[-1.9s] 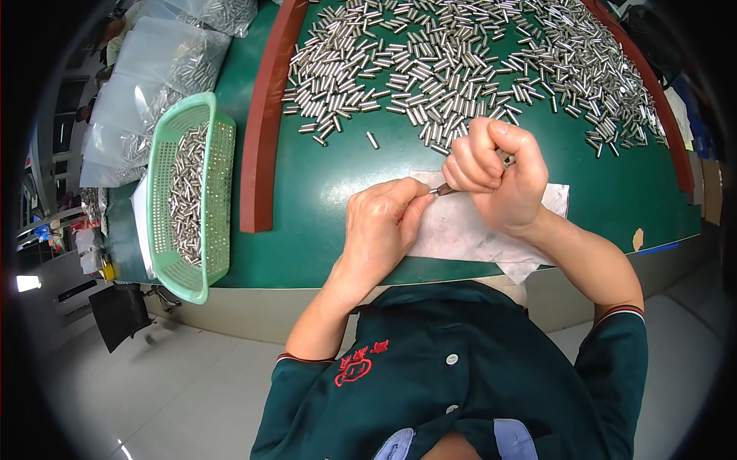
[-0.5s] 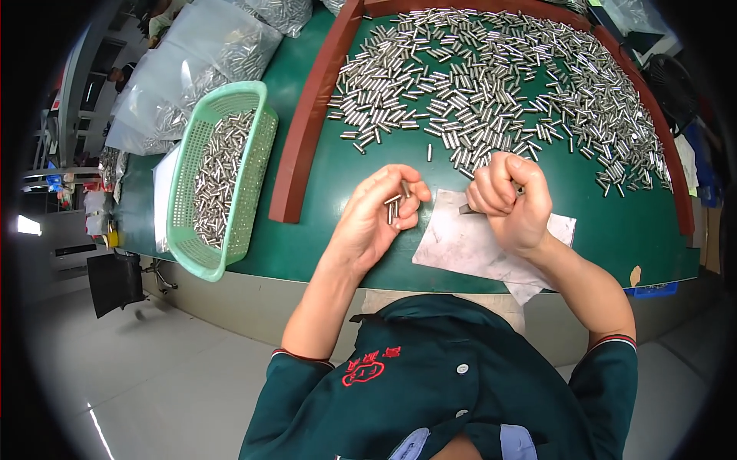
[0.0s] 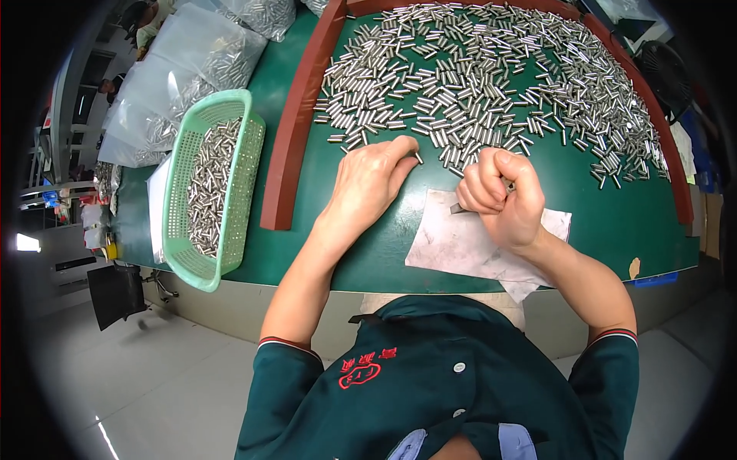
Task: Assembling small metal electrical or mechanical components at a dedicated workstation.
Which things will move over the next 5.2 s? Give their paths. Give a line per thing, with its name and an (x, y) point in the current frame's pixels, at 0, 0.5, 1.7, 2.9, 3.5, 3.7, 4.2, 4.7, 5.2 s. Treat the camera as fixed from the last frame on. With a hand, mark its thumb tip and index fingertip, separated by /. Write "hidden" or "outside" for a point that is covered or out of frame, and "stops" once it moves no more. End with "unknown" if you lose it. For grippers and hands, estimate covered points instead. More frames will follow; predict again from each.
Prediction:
small steel pin: (417, 158) (443, 207) (444, 207) hidden hidden hidden hidden hidden hidden
left hand: (410, 162)/(407, 153) (431, 212)/(428, 209) (434, 215)/(425, 217) (399, 158)/(400, 169) (420, 189)/(420, 183) (427, 227)/(428, 220) (431, 218)/(422, 211) (426, 217)/(424, 215) (425, 217)/(425, 213)
right hand: (495, 155)/(502, 196) (509, 148)/(512, 194) (480, 162)/(489, 205) (493, 146)/(500, 189) (493, 145)/(499, 189) (493, 143)/(498, 188) (502, 147)/(507, 191) (499, 152)/(507, 192) (494, 154)/(502, 194)

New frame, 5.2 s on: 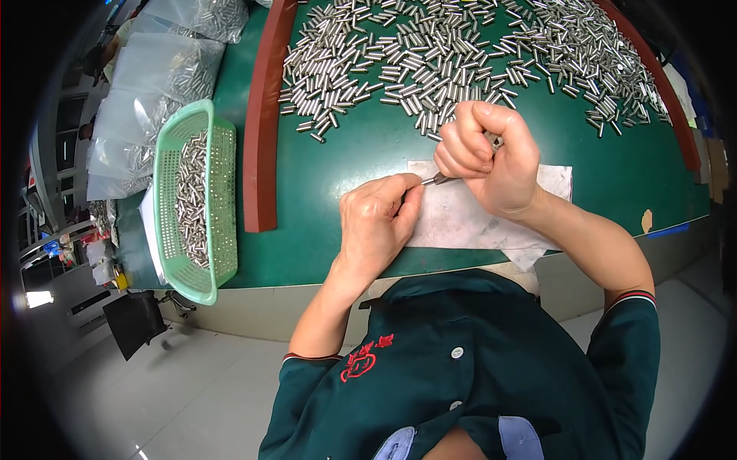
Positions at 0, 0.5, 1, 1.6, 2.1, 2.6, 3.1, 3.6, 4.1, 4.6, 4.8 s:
small steel pin: (427, 182) (427, 181) (395, 169) hidden hidden hidden hidden hidden hidden hidden hidden
small steel pin: (317, 138) (317, 138) (317, 138) (317, 138) (313, 136) (426, 181) (425, 182) (425, 182) (424, 181) (380, 173) (377, 175)
left hand: (411, 191)/(410, 187) (413, 193)/(411, 189) (386, 175)/(398, 160) (347, 158)/(350, 187) (316, 146)/(308, 153) (411, 193)/(406, 193) (409, 194)/(406, 192) (410, 195)/(407, 195) (408, 196)/(407, 194) (374, 179)/(376, 175) (368, 172)/(379, 167)
right hand: (471, 110)/(488, 154) (452, 132)/(475, 171) (464, 118)/(480, 163) (464, 113)/(484, 158) (464, 111)/(484, 156) (478, 103)/(493, 154) (474, 104)/(489, 156) (467, 106)/(485, 158) (450, 130)/(471, 174) (459, 121)/(480, 166) (458, 118)/(478, 163)

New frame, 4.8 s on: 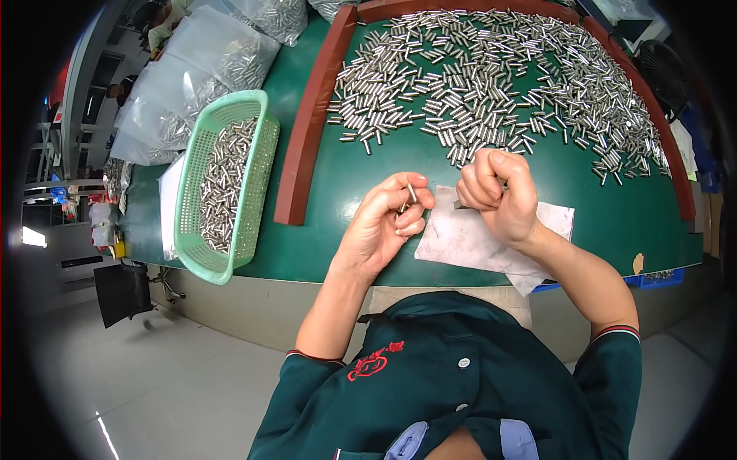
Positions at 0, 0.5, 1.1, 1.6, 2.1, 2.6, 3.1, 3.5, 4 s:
small steel pin: (367, 147) (366, 147) (449, 208) (449, 210) (449, 211) (449, 209) (425, 187) hidden hidden
left hand: (403, 189)/(413, 187) (360, 151)/(356, 144) (438, 216)/(432, 214) (438, 215)/(432, 213) (438, 217)/(433, 215) (439, 216)/(433, 216) (416, 186)/(430, 183) (388, 168)/(401, 187) (373, 147)/(375, 136)

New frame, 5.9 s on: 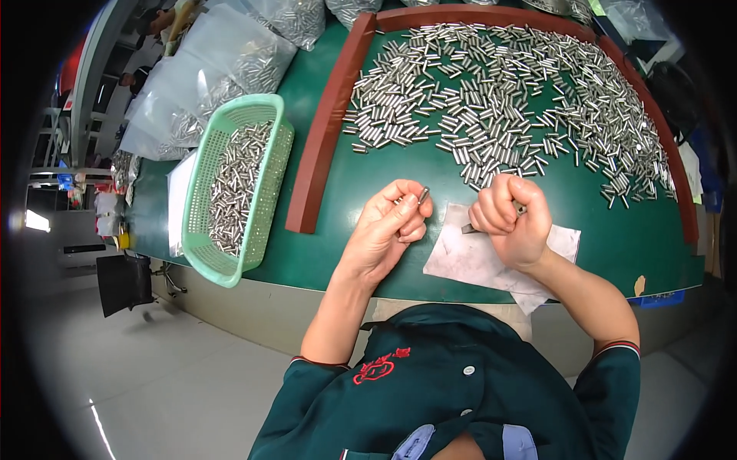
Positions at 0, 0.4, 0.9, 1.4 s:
handful of steel pins: (398, 204) (395, 227) (368, 227) hidden
left hand: (408, 195)/(417, 195) (407, 191)/(422, 186) (369, 188)/(390, 191) (271, 144)/(254, 136)

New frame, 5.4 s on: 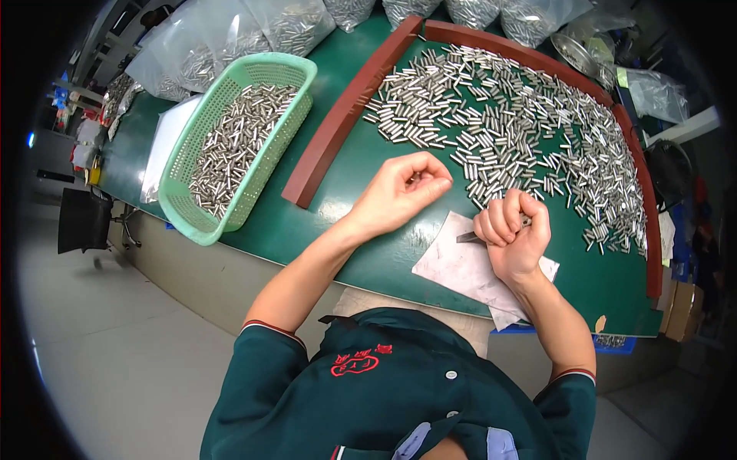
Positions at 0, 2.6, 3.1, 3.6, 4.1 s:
small steel pin: hidden (461, 226) (461, 227) (464, 218) (466, 150)
left hand: (445, 186)/(442, 189) (452, 227)/(446, 224) (452, 228)/(446, 226) (453, 219)/(448, 215) (463, 154)/(470, 155)
right hand: (522, 193)/(516, 228) (529, 195)/(522, 229) (528, 199)/(518, 233) (512, 187)/(506, 223) (502, 221)/(498, 251)

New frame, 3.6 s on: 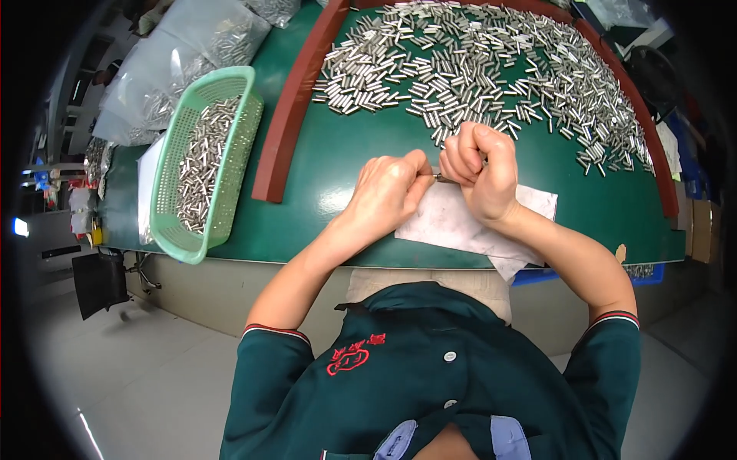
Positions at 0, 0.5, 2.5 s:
small metal hand tool: (463, 170) (461, 191) (459, 176)
small steel pin: (435, 175) (413, 105) hidden
left hand: (424, 179)/(417, 177) (409, 109)/(420, 109) (398, 111)/(388, 113)
right hand: (469, 128)/(474, 168) (467, 167)/(474, 201) (482, 140)/(483, 178)

